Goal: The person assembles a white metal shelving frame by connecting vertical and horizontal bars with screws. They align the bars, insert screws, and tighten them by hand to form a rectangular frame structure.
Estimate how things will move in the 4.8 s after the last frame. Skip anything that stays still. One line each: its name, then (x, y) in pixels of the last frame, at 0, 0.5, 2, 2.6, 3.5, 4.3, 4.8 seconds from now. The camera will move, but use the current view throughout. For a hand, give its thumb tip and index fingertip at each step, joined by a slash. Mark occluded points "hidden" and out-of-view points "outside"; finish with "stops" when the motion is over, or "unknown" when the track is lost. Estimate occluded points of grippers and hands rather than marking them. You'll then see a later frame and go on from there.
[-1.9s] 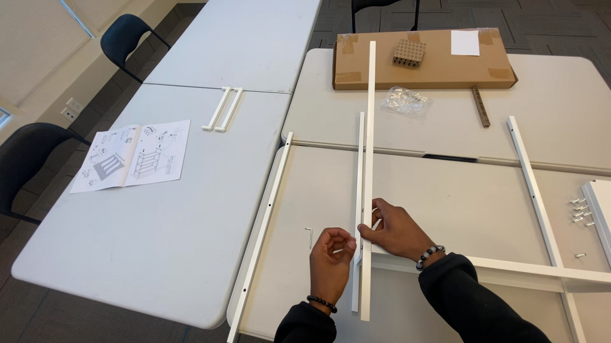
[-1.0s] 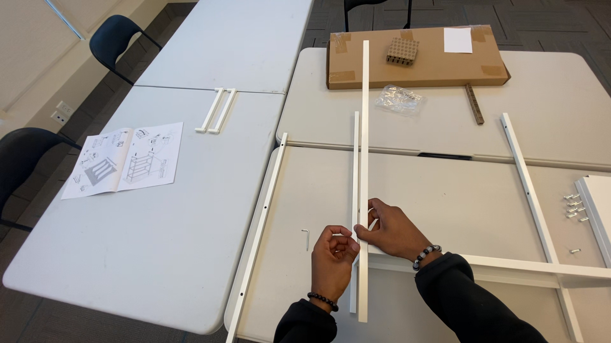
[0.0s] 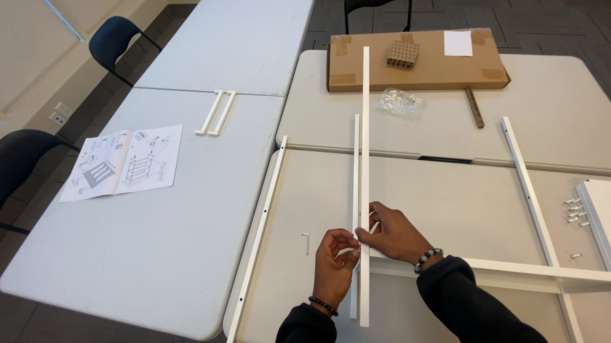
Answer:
long white metal bar: (366, 186) (366, 185) (365, 190) (365, 199) (365, 186) stops
left hand: (357, 251)/(352, 239) (356, 250)/(349, 236) (360, 248)/(360, 250) (358, 255)/(359, 258) (358, 253)/(360, 253) stops

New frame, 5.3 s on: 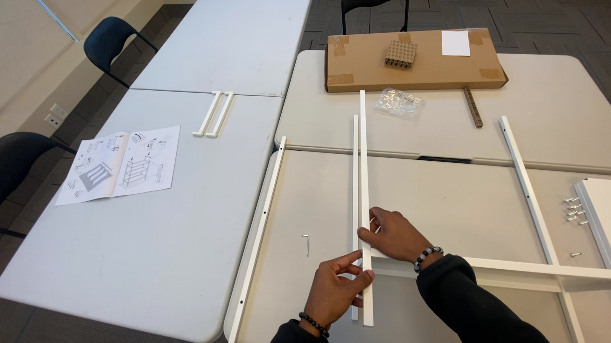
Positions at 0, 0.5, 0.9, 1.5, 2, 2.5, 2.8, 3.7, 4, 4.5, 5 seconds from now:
long white metal bar: (365, 199) (363, 197) (361, 190) (361, 191) (363, 189) (364, 181) stops
small metal Allen key: (308, 243) (308, 243) (308, 243) (308, 245) (308, 246) (318, 218) (385, 210) (610, 261) (571, 241) (569, 240) hidden
white metal shelf panel: (487, 274) (487, 274) (487, 274) (487, 274) (487, 274) (487, 274) (487, 274) (433, 259) (423, 261) (418, 265) (444, 261)
small silver screw: (575, 254) (575, 254) (575, 254) (575, 254) (575, 254) (575, 254) (575, 254) (575, 254) (575, 254) (571, 253) outside
left hand: (373, 272)/(360, 252) (372, 262)/(361, 246) (371, 247)/(361, 235) (322, 238)/(324, 240) (303, 240)/(303, 240) (303, 217)/(314, 211) (359, 200)/(373, 193) outside outside outside outside
right hand: (361, 231)/(375, 234) (358, 216)/(377, 233) (358, 210)/(375, 225) (358, 213)/(365, 218) (369, 219)/(373, 221) (371, 211)/(369, 214) (390, 204)/(385, 200) outside/(608, 252) (579, 244)/(575, 245) (568, 256)/(557, 248) outside

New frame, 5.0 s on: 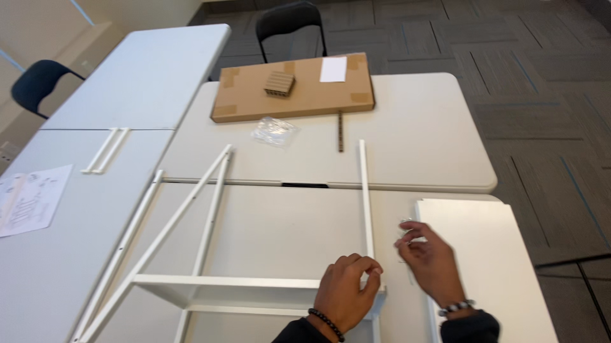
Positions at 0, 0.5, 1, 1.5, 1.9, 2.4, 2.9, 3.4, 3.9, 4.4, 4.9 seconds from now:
long white metal bar: (118, 252) (118, 252) (122, 257) (139, 260) (136, 262) (134, 263) (113, 257) (86, 209) (176, 189) (358, 189) (390, 204)
white metal shelf panel: (258, 293) (279, 288) stops
small silver screw: (400, 244) (140, 310) outside (48, 335) (61, 329) (77, 336) (39, 315) outside (30, 317) (352, 302) (411, 298)
left hand: (373, 272)/(374, 276) (62, 292)/(75, 298) outside outside/(96, 334) (79, 336)/(96, 325) (73, 335)/(94, 323) (45, 331)/(29, 307) outside (38, 284)/(69, 271) (309, 257)/(319, 245) (389, 247)/(383, 254)
right hand: (396, 245)/(397, 230) (151, 315)/(158, 299) outside (52, 339)/(68, 326) (70, 329)/(78, 325) (86, 326)/(98, 323) (38, 324)/(65, 311) outside (34, 328)/(78, 280) (350, 311)/(346, 276) (411, 304)/(416, 283)

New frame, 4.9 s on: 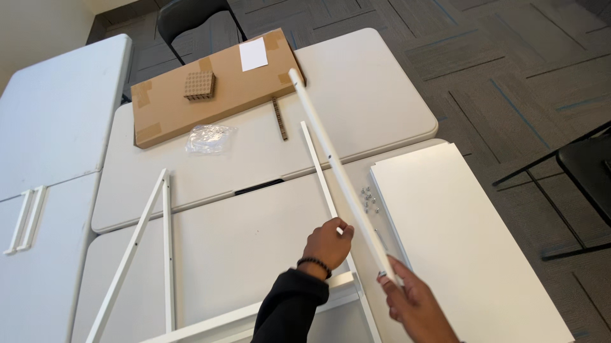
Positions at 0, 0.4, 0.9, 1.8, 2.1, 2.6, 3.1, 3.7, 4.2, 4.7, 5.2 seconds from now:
long white metal bar: (342, 181) (329, 183) (335, 177) (333, 192) (336, 189) (333, 195) (333, 201) (334, 196) (334, 199) (335, 208) (329, 211)
white metal shelf panel: (243, 324) (243, 324) (243, 324) outside stops
small silver screw: (382, 274) (367, 288) (366, 288) (369, 310) (369, 307) (372, 313) (374, 318) (370, 310) (369, 309) (374, 296) hidden
left hand: (349, 229)/(347, 237) (329, 215)/(345, 217) (356, 275)/(359, 269) (336, 337)/(357, 298) (354, 275)/(350, 254) (373, 248)/(372, 234) (367, 254)/(367, 246) (346, 231)/(326, 212) (362, 251)/(360, 237) (354, 243)/(353, 230) (350, 242)/(347, 232)
right hand: (384, 280)/(385, 255) (371, 295)/(365, 265) (360, 295)/(367, 263) (370, 321)/(375, 287) (369, 320)/(375, 284) (373, 322)/(373, 283) (378, 328)/(378, 284) (371, 322)/(376, 280) (367, 319)/(378, 276) (379, 300)/(368, 289) (375, 286)/(374, 299)

